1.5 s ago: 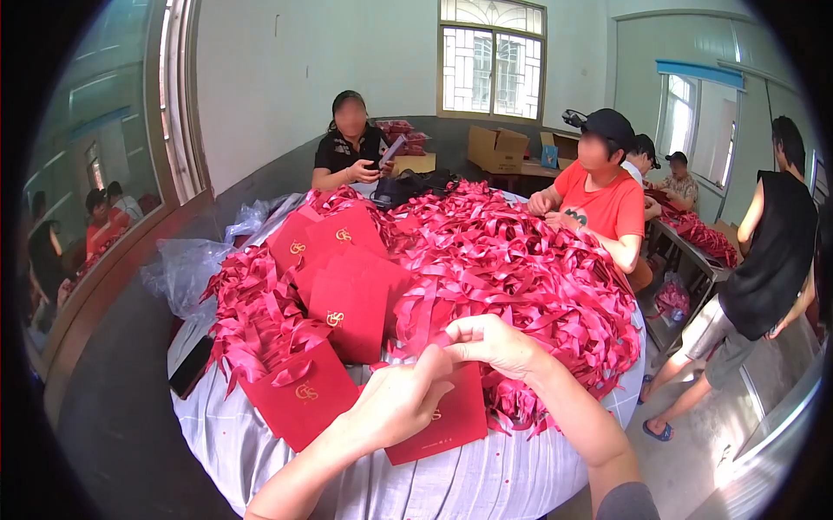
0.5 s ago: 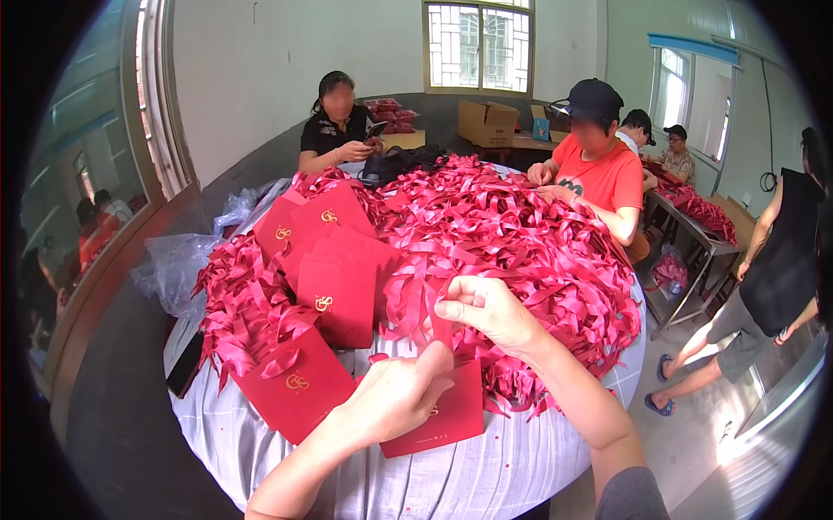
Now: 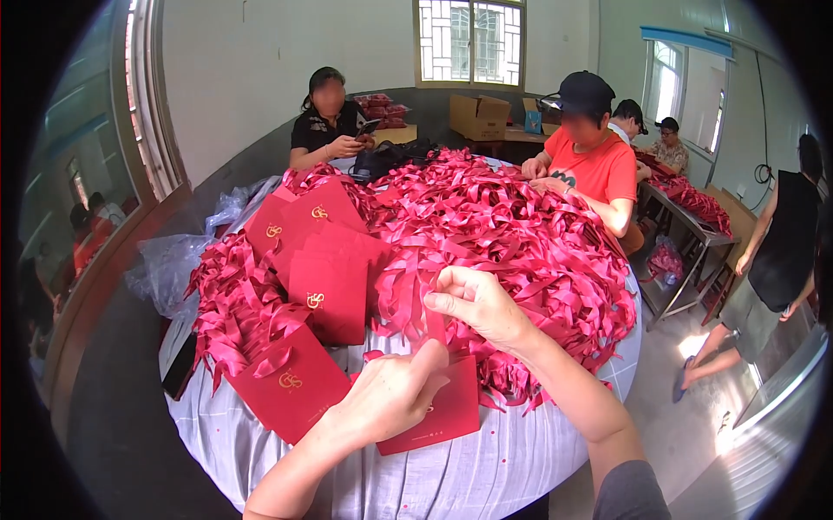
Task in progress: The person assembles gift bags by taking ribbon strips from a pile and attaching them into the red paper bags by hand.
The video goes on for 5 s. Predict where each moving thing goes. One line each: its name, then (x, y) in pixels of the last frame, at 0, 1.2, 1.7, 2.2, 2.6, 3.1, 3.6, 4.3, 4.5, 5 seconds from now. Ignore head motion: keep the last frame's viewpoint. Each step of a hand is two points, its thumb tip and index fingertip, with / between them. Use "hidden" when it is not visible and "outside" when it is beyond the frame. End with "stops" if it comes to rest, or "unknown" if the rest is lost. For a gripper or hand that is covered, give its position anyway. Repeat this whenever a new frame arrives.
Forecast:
red paper gift bag with ribbon handles: (426, 404) (429, 402) (424, 397) (427, 402) (428, 407) (424, 397) (420, 408) (416, 434) stops
left hand: (437, 383)/(434, 366) (440, 377)/(432, 368) (427, 365)/(421, 351) (421, 359)/(412, 348) (420, 357)/(413, 347) (365, 319)/(361, 323) (372, 355)/(380, 364) (341, 345)/(343, 315) (341, 346)/(343, 317) (354, 349)/(354, 323)
right hand: (427, 301)/(426, 297) (419, 316)/(409, 328) (414, 322)/(412, 340) (410, 316)/(425, 321) (415, 317)/(427, 324) (416, 311)/(426, 316) (414, 326)/(418, 328) (395, 356)/(412, 357) (397, 370)/(417, 367) (378, 392)/(386, 387)

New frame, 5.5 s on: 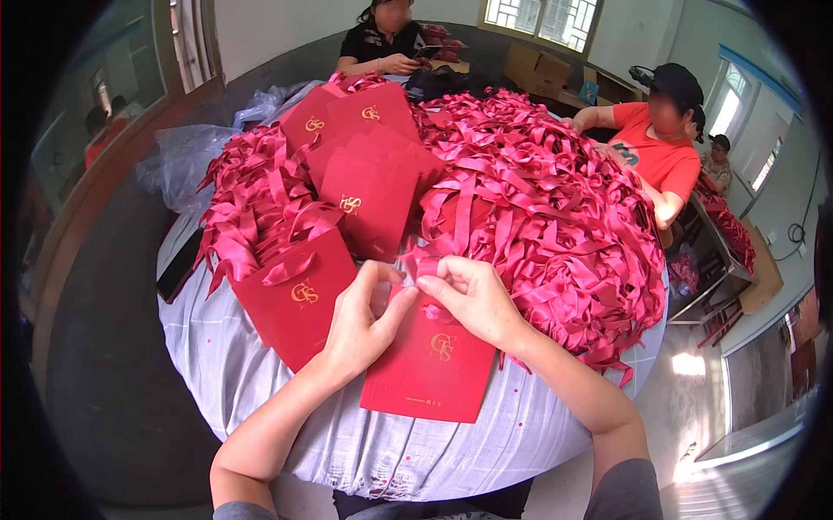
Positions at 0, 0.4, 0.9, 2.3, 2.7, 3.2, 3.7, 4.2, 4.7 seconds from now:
red paper gift bag with ribbon handles: (431, 357) (438, 360) (441, 365) (429, 333) (439, 336) (441, 350) (441, 352) (441, 354) (396, 335)
left hand: (402, 290)/(395, 273) (420, 306)/(414, 288) (427, 316)/(418, 295) (402, 292)/(381, 277) (391, 288)/(387, 285) (348, 249)/(378, 263) (323, 240)/(356, 251) (333, 241)/(366, 251) (250, 229)/(308, 236)
right hand: (424, 281)/(430, 292) (430, 273)/(442, 286) (426, 280)/(440, 287) (454, 245)/(453, 262) (456, 246)/(463, 265) (445, 264)/(470, 282) (444, 270)/(463, 279) (444, 272)/(436, 272) (433, 260)/(419, 245)

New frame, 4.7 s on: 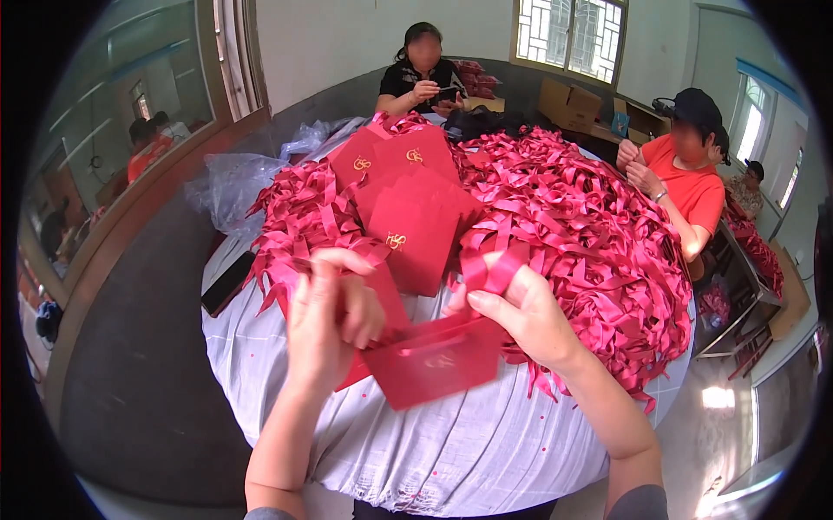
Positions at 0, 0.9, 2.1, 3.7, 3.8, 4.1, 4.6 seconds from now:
red paper gift bag with ribbon handles: (435, 360) (361, 323) (366, 341) stops
left hand: (313, 259)/(364, 268) (384, 357)/(393, 304) (351, 311)/(349, 297) (365, 262)/(345, 239) (364, 266)/(349, 243) (352, 262)/(346, 239) (351, 266)/(342, 223)
right hand: (471, 294)/(459, 280) (432, 302)/(432, 275) outside unknown

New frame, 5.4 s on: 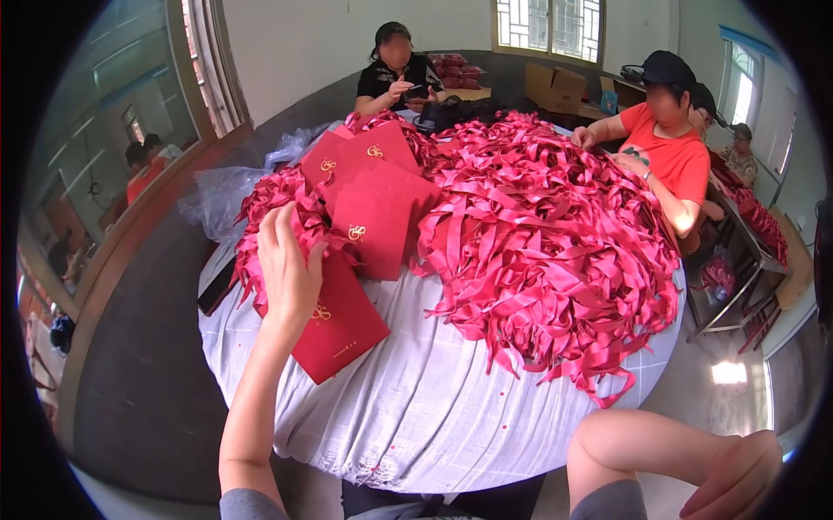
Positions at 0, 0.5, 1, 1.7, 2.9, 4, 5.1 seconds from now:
red paper gift bag with gold logo: (371, 231) (371, 231) (371, 231) (374, 233) (441, 359) (420, 349) (423, 351)
left hand: (313, 243)/(297, 206) (375, 279)/(377, 271) (380, 333)/(375, 323) (361, 214)/(343, 203) (457, 379)/(487, 339) (393, 356)/(381, 338) (376, 361)/(379, 352)

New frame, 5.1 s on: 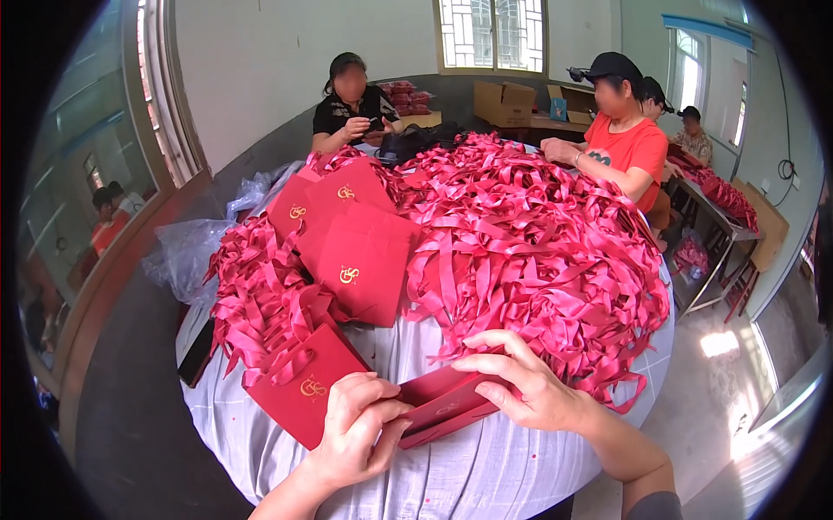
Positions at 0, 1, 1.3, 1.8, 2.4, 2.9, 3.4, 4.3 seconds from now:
red paper gift bag with gold logo: (445, 400) (390, 358) (400, 356) (391, 358) (395, 355) (403, 357) (411, 355) (410, 351)
pink-red satin ribbon strip: hidden (501, 367) (491, 341) (420, 374) (421, 378) (425, 385) (417, 387) (420, 390)
left hand: (396, 419)/(400, 411) (339, 369)/(337, 365) (353, 369)/(354, 360) (356, 362)/(364, 347) (368, 371)/(371, 352) (370, 374)/(372, 356) (372, 376)/(375, 357) (379, 380)/(386, 358)
right hand: (482, 389)/(465, 359) (504, 353)/(502, 343) (501, 332)/(498, 325) (403, 366)/(403, 360) (397, 369)/(402, 362) (397, 371)/(411, 371) stops

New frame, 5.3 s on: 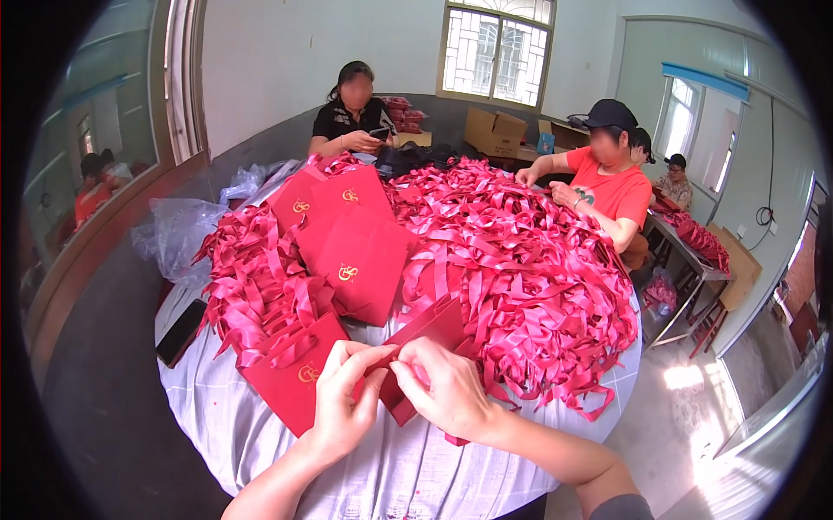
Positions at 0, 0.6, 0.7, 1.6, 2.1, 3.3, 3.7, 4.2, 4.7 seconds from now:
red paper gift bag with gold logo: (423, 351) (409, 374) (407, 374) (394, 391) (391, 373) (397, 372) (403, 374) (411, 368) (409, 360)
pink-red satin ribbon strip: (449, 426) (447, 432) (449, 436) (414, 428) (428, 428) (420, 423) (433, 413) (417, 400) (394, 400)
left hand: (381, 374)/(390, 350) (370, 371)/(382, 356) (370, 374)/(381, 359) (363, 372)/(365, 358) (375, 379)/(388, 364) (366, 383)/(365, 372) (377, 389)/(378, 377) (385, 393)/(399, 372) (357, 372)/(365, 357)
right hand: (398, 366)/(407, 355) (398, 372)/(402, 353) (396, 371)/(397, 353) (378, 348)/(387, 357) (394, 354)/(393, 355) (384, 359)/(390, 360) (385, 325)/(388, 326) (392, 279)/(390, 281) (445, 245)/(437, 233)

